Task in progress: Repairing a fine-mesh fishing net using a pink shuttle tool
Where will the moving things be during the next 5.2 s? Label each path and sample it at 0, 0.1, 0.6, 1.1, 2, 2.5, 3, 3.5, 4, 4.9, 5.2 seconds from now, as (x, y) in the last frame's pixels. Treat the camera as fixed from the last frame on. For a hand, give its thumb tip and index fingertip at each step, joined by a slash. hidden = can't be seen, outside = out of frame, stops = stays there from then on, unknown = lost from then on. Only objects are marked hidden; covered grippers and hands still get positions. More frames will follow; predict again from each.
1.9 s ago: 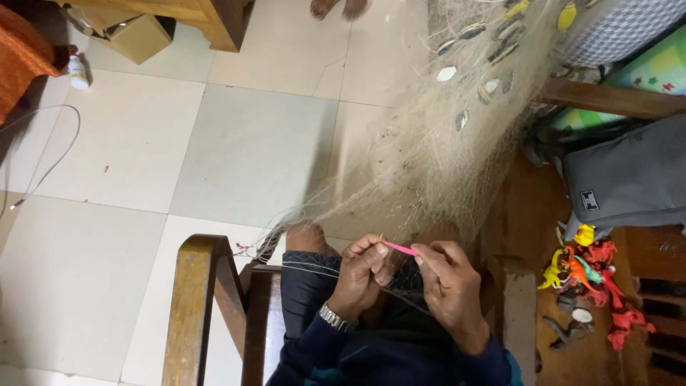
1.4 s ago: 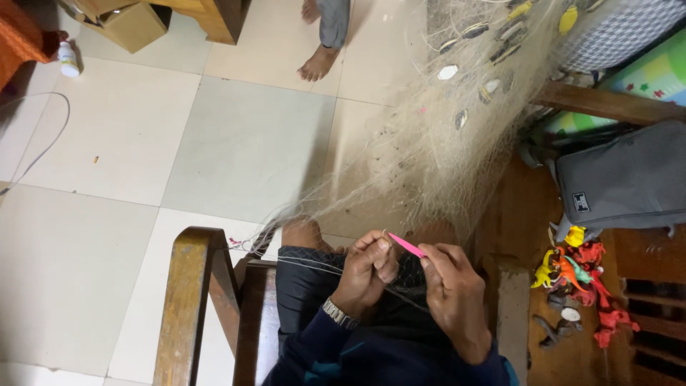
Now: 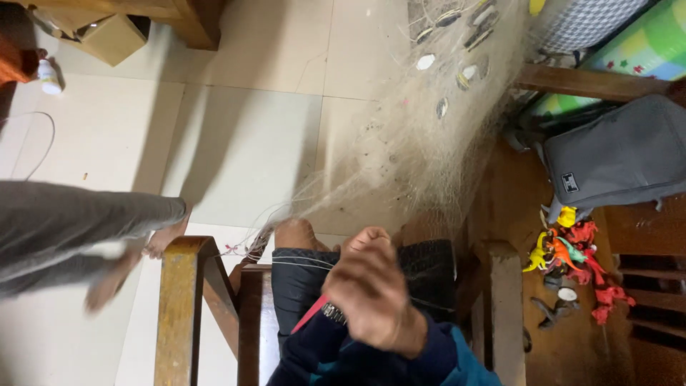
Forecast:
pink netting shuttle: (324, 301) (298, 354) (254, 374) (236, 324) (401, 242) (391, 245) (332, 285) (262, 366) (461, 130) (488, 173) (449, 170)
fine-mesh fishing net with floats: (420, 129) (419, 131) (416, 127) (416, 123) (409, 124) (403, 127) (404, 128) (403, 131) (407, 131) (408, 125) (400, 127)
left hand: (389, 242)/(390, 244) (383, 241)/(385, 244) (363, 243)/(364, 240) (337, 240)/(368, 250) (356, 236)/(359, 245) (357, 236)/(362, 243) (370, 239)/(371, 248) (359, 242)/(365, 249) (366, 252)/(368, 243) (325, 237)/(326, 243) (361, 229)/(366, 219)
right hand: (338, 285)/(329, 290) (318, 347)/(306, 339) (271, 370)/(264, 356) (255, 310)/(247, 313) (410, 247)/(405, 238) (398, 245)/(394, 237) (335, 271)/(333, 278) (281, 349)/(272, 348) (460, 126)/(460, 121) (488, 171)/(482, 167) (447, 165)/(443, 165)

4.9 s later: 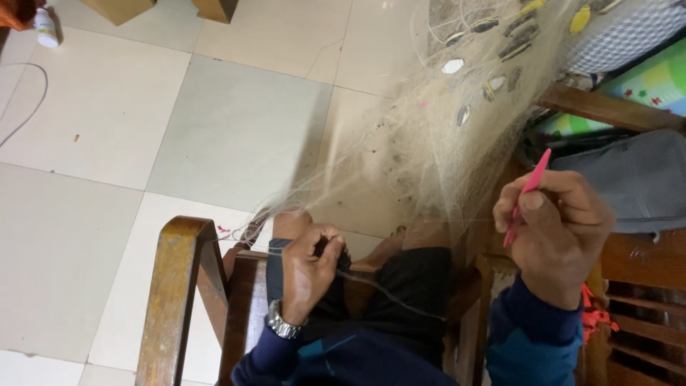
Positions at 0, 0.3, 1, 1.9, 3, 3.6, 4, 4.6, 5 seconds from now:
pink netting shuttle: (527, 195) (489, 188) (495, 184) (490, 234) (304, 304) (305, 306) (311, 314) (335, 297) (344, 277)
fine-mesh fishing net with floats: (437, 132) (434, 134) (433, 133) (419, 130) (426, 130) (426, 132) (437, 140) (436, 145) (427, 140)
left hand: (336, 237)/(337, 243) (379, 234)/(385, 224) (406, 237)/(410, 225) (437, 274)/(441, 273) (412, 254)/(415, 245) (420, 255)/(429, 253) (429, 262)/(434, 262) (410, 255)/(418, 263) (406, 244)/(407, 243)
right hand: (529, 194)/(519, 188) (489, 183)/(483, 182) (496, 183)/(491, 176) (529, 248)/(496, 232) (320, 283)/(302, 296) (317, 299)/(297, 298) (314, 311)/(302, 309) (362, 289)/(337, 277) (376, 283)/(345, 268)

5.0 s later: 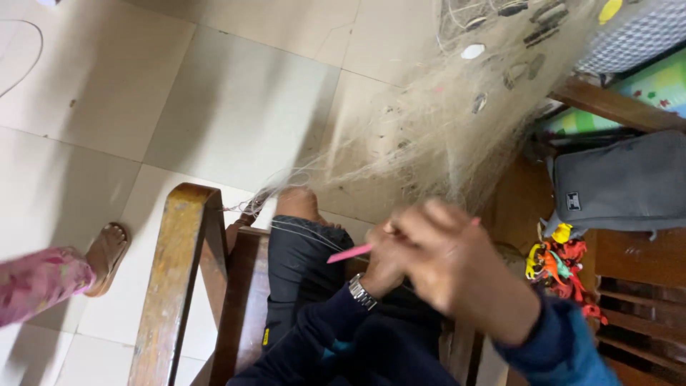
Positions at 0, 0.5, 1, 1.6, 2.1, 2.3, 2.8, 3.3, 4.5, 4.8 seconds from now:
pink netting shuttle: (370, 248) (443, 219) (453, 225) (432, 217) (428, 215) (435, 219) (437, 217) (368, 293) (321, 308) (329, 286)
fine-mesh fishing net with floats: (452, 120) (458, 116) (457, 116) (458, 116) (453, 115) (457, 117) (458, 116) (462, 117) (467, 118) (461, 119)
left hand: (422, 225)/(423, 223) (415, 223)/(418, 220) (418, 225)/(420, 221) (433, 229)/(431, 224) (436, 226)/(433, 222) (424, 225)/(422, 220) (424, 225)/(421, 221) (423, 235)/(426, 235) (420, 239)/(422, 237) (408, 223)/(418, 233)
right hand: (402, 255)/(371, 238) (456, 219)/(446, 210) (463, 226)/(458, 217) (445, 224)/(440, 208) (441, 220)/(445, 196) (456, 222)/(460, 199) (456, 220)/(460, 204) (384, 280)/(379, 279) (309, 306)/(310, 309) (341, 280)/(335, 276)

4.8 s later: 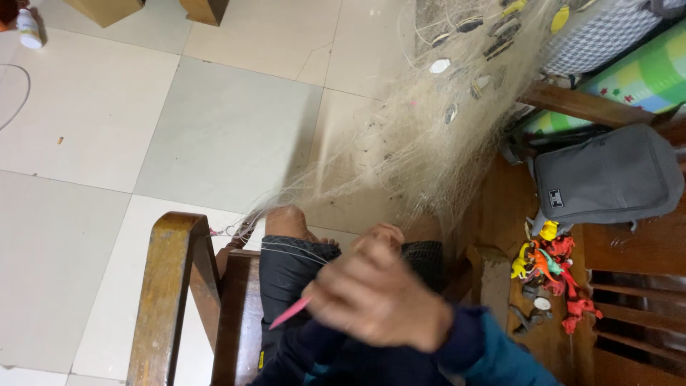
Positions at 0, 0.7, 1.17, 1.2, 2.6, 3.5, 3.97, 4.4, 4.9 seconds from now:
pink netting shuttle: (305, 302) (436, 225) (437, 221) (437, 221) (346, 316) (501, 307) (490, 271) (477, 275) (414, 280)
fine-mesh fishing net with floats: (427, 131) (428, 130) (427, 128) (426, 128) (426, 129) (434, 156) (445, 183) (440, 153) (430, 156)
left hand: (386, 234)/(397, 243) (385, 227)/(400, 241) (386, 226)/(401, 240) (386, 226)/(400, 239) (390, 233)/(403, 246) (366, 240)/(371, 238) (312, 316)/(315, 317) (350, 285)/(335, 261) (358, 308)/(364, 308)
right hand: (317, 296)/(311, 292) (452, 220)/(440, 224) (458, 214)/(445, 219) (458, 213)/(445, 219) (346, 322)/(335, 323) (499, 304)/(492, 308) (494, 265)/(494, 260) (474, 272)/(472, 263) (414, 277)/(406, 273)

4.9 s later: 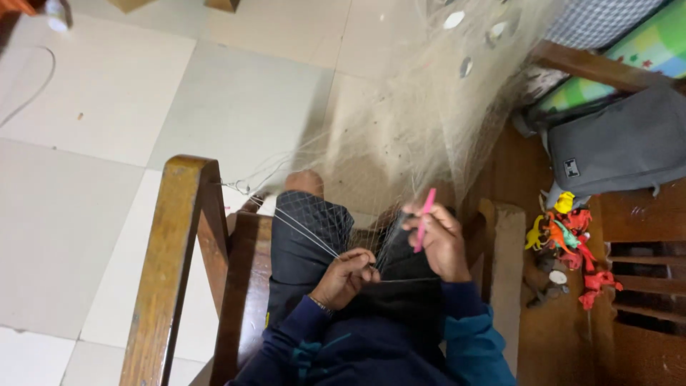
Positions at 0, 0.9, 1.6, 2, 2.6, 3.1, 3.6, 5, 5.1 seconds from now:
pink netting shuttle: (424, 220) (443, 213) (474, 220) (465, 209) (460, 196) (292, 180) (303, 181) (298, 194) (296, 186)
fine-mesh fishing net with floats: (441, 94) (431, 85) (430, 87) (430, 75) (433, 79) (427, 75) (419, 53) stops
left hand: (366, 257)/(373, 258) (326, 236)/(333, 236) (322, 225)/(325, 224) (274, 193)/(277, 191) (275, 200)/(277, 202) (277, 201)/(278, 202) (258, 191)/(251, 190) (389, 162)/(388, 156) (388, 161)/(387, 154)
right hand: (424, 216)/(416, 214) (444, 215)/(434, 217) (470, 228)/(463, 226) (464, 216)/(458, 209) (467, 207)/(464, 194) (306, 172)/(300, 176) (308, 183)/(306, 185) (326, 198)/(302, 186) (329, 196)/(299, 177)

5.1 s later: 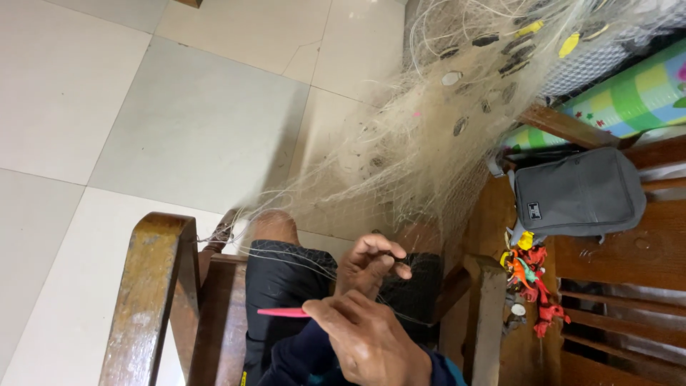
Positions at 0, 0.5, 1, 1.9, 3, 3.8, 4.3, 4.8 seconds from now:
pink netting shuttle: (301, 312) (423, 293) (415, 286) (450, 278) (426, 282) outside (314, 353) (230, 351)
fine-mesh fishing net with floats: (429, 144) (432, 147) (452, 148) (458, 146) (455, 148) (449, 143) (434, 144) (425, 141)
left hand: (391, 257)/(390, 249) (404, 265)/(384, 274) (413, 258)/(399, 273) (427, 262)/(418, 280) (411, 249)/(402, 272) (409, 274)/(397, 235) (423, 273)/(423, 265) (406, 270)/(412, 257)
right hand: (337, 320)/(306, 304) (427, 313)/(421, 291) (417, 292)/(415, 295) (451, 279)/(447, 277) (421, 281)/(426, 294) outside (315, 354)/(300, 348) (241, 353)/(234, 342)

